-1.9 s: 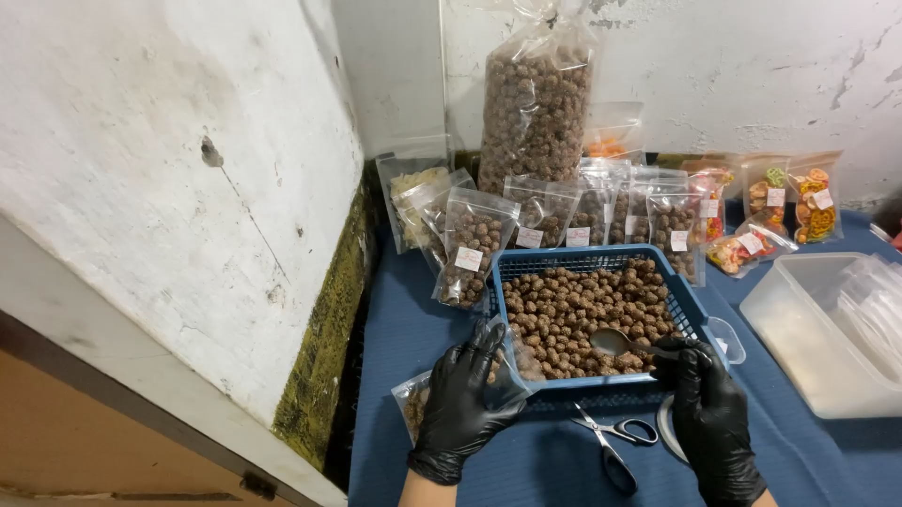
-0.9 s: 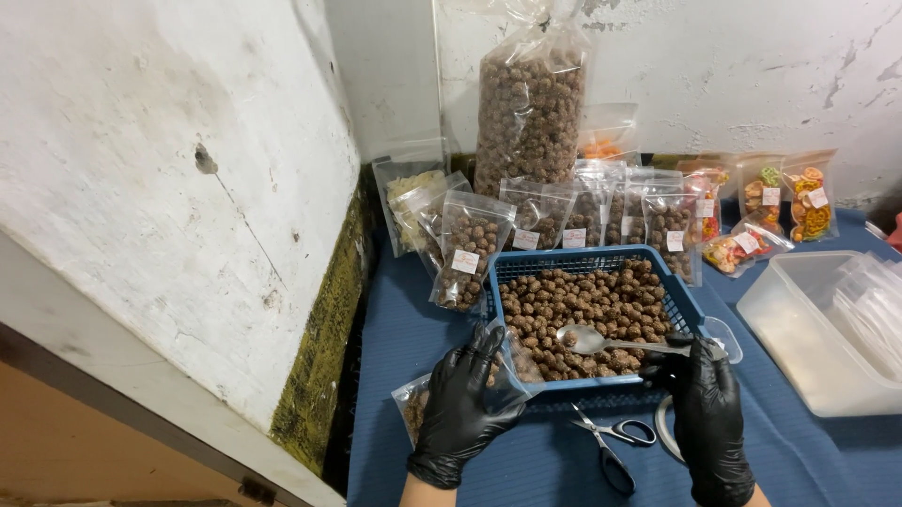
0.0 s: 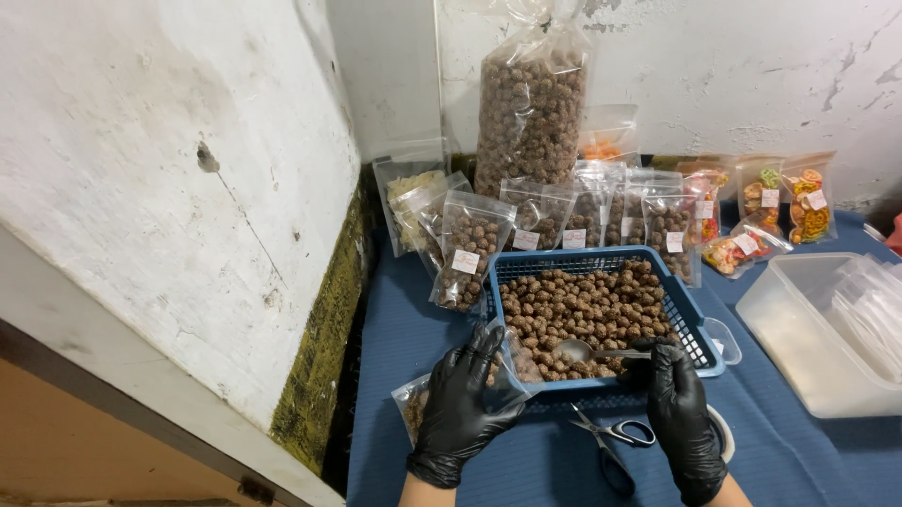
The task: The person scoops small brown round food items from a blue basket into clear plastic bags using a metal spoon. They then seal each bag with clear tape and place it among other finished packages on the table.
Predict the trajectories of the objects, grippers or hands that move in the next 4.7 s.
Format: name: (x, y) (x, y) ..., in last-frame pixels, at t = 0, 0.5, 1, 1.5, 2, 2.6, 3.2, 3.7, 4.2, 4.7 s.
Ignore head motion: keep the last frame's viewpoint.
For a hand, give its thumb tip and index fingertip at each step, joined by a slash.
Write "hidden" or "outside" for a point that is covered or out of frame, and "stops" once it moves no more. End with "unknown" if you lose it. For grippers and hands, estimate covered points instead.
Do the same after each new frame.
metal spoon: (617, 353) (618, 346) (603, 344) (618, 337) (619, 351) (610, 344) (639, 343) (629, 347) (613, 344) (623, 347)
right hand: (657, 352)/(637, 347) (678, 347)/(650, 344) (657, 358)/(633, 346) (649, 358)/(633, 342) (673, 353)/(650, 350) (675, 351)/(641, 348) (676, 356)/(660, 347) (681, 353)/(655, 348) (681, 357)/(647, 349) (673, 357)/(651, 349)

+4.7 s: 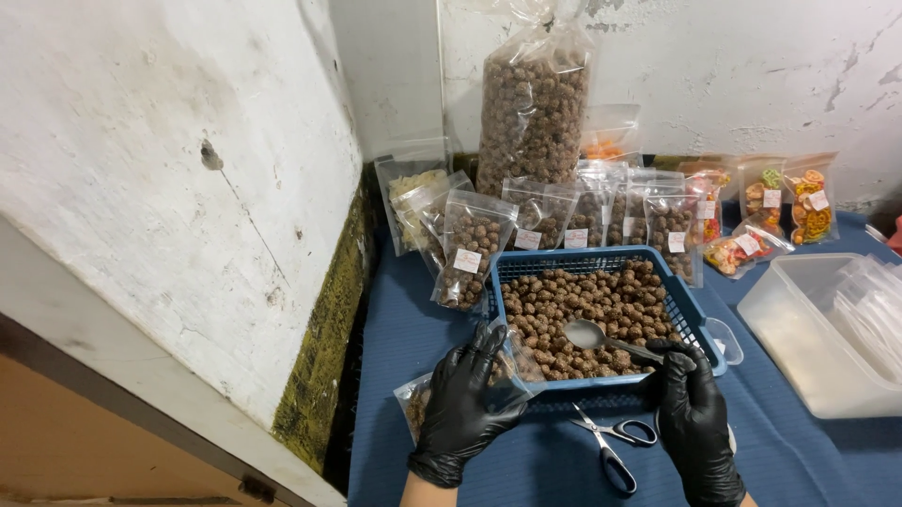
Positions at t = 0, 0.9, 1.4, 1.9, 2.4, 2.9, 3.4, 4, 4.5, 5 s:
metal spoon: (624, 346) (611, 345) (604, 341) (620, 355) stops
clear zip bag of brown balls: (464, 393) (463, 392) (465, 390) (497, 371) (518, 378) (537, 383) (553, 352) (545, 334) (536, 352) (517, 359)
left hand: (532, 399)/(502, 327) (529, 399)/(501, 328) (531, 395)/(503, 326) (548, 396)/(490, 357) (488, 391)/(415, 330) (527, 407)/(520, 344) (552, 396)/(555, 387) (543, 386)/(548, 373) (536, 394)/(531, 364) (526, 389)/(506, 339)
right hand: (674, 357)/(652, 349) (673, 354)/(643, 348) (658, 362)/(634, 345) (652, 370)/(657, 352) (576, 373)/(565, 358) (602, 343)/(582, 341) (557, 390)/(560, 356) (564, 395)/(556, 377) (562, 401)/(558, 373) (551, 401)/(547, 377)

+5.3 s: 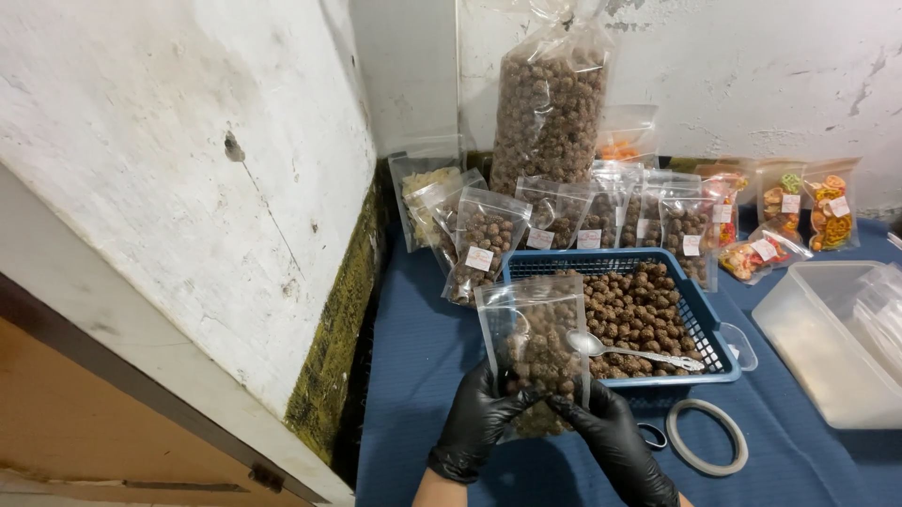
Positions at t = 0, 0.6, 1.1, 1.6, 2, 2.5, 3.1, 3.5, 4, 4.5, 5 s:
metal spoon: (634, 353) (634, 353) (634, 353) (634, 353) (626, 350) (634, 347) (663, 324) (660, 330) (650, 331) (622, 344) (629, 329)
clear zip bag of brown balls: (537, 358) (537, 374) (535, 362) (515, 369) (488, 374) stops
left hand: (536, 387)/(529, 361) (541, 385)/(531, 352) (554, 373)/(477, 304) (577, 389)/(519, 320) (541, 391)/(512, 327) stops
right hand: (553, 398)/(549, 374) (542, 416)/(533, 399) (540, 410)/(541, 391) (510, 497)/(509, 478) (637, 357)/(631, 344) (667, 357)/(662, 358) (702, 338)/(690, 330) (696, 334)/(684, 327) (710, 343)/(687, 333) (686, 355)/(655, 345) (678, 350)/(658, 340)

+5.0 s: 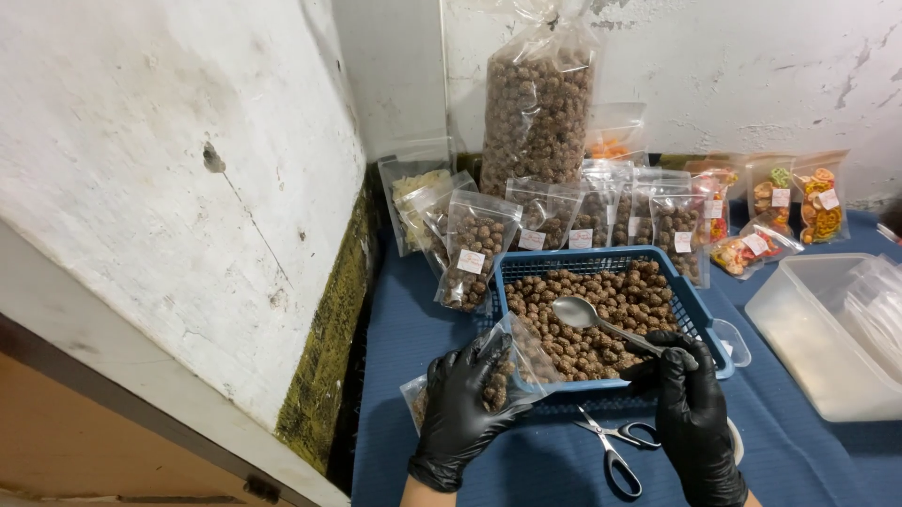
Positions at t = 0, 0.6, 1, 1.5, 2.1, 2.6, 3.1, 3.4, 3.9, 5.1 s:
metal spoon: (620, 332) (628, 347) (625, 345) (609, 354) (631, 350) (617, 350) (627, 354) (627, 345) (595, 358) (624, 351)
clear zip bag of brown balls: (478, 383) (474, 383) (474, 383) (474, 384) (472, 382) (470, 382) (471, 383) (471, 383) (473, 383) (557, 428)
left hand: (533, 401)/(506, 333) (524, 401)/(503, 341) (526, 400)/(504, 337) (529, 402)/(506, 334) (527, 402)/(504, 337) (528, 402)/(505, 337) (527, 403)/(504, 335) (529, 403)/(505, 335) (531, 400)/(505, 333) (537, 418)/(509, 363)
right hand: (671, 352)/(651, 341) (665, 353)/(647, 343) (681, 355)/(657, 346) (673, 359)/(644, 354) (668, 360)/(652, 349) (654, 363)/(639, 349) (679, 352)/(655, 351) (695, 350)/(665, 346) (654, 368)/(629, 358) (623, 393)/(610, 375)

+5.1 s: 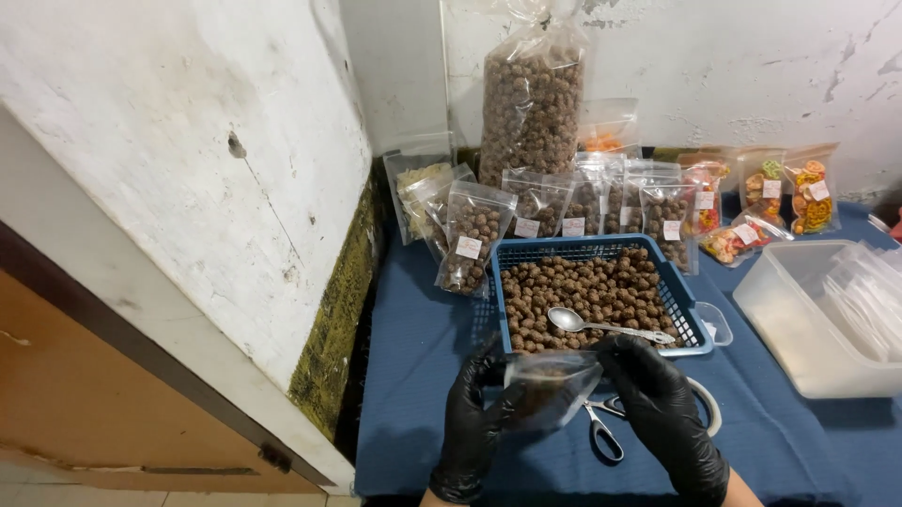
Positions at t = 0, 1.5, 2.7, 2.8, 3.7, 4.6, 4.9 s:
clear zip bag of brown balls: (543, 392) (525, 391) (522, 405) (526, 401) (518, 371) (545, 353) (518, 388)
left hand: (523, 380)/(501, 334) (521, 377)/(508, 343) (519, 365)/(521, 356) (514, 358)/(522, 350) (517, 361)/(510, 343) (522, 391)/(517, 353) (504, 358)/(503, 341)
right hand: (604, 361)/(594, 346) (548, 410)/(543, 386) (558, 377)/(549, 366) (563, 371)/(556, 361) (532, 396)/(532, 372) (549, 395)/(546, 371) (534, 418)/(535, 399)

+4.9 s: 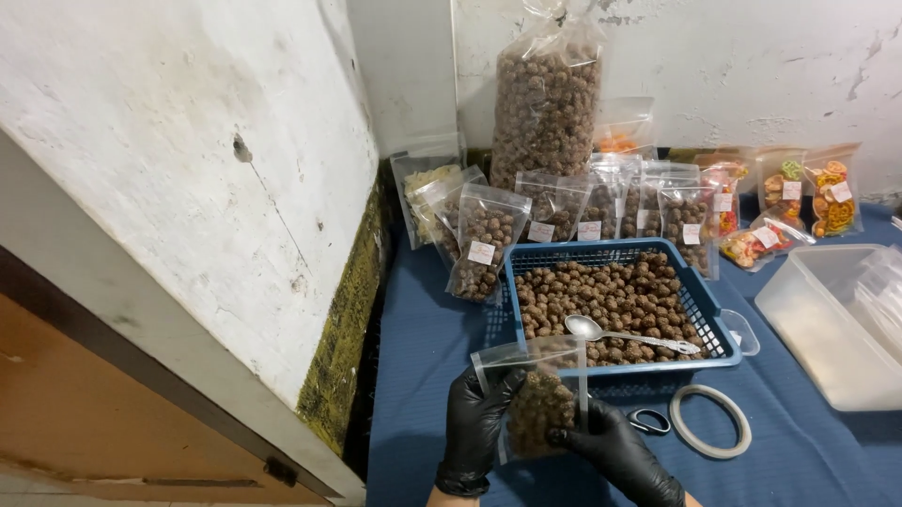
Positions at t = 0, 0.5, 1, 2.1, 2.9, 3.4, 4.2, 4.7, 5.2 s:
clear zip bag of brown balls: (537, 401) (546, 418) (549, 427) (545, 418) (469, 368) (547, 418) (493, 410) (482, 409) (498, 411)
left hand: (523, 371)/(521, 353) (546, 394)/(539, 375) (550, 392)/(546, 392) (540, 396)/(540, 395) (436, 372)/(438, 374) (529, 396)/(534, 403) (426, 370)/(400, 340) (502, 394)/(484, 360) (479, 372)/(485, 355)
right hand: (553, 432)/(553, 411) (582, 395)/(575, 376) (569, 391)/(562, 386) (556, 395)/(550, 376) (666, 367)/(659, 348) (551, 403)/(544, 397) (553, 432)/(541, 407) (524, 453)/(505, 411) (782, 357)/(774, 345)

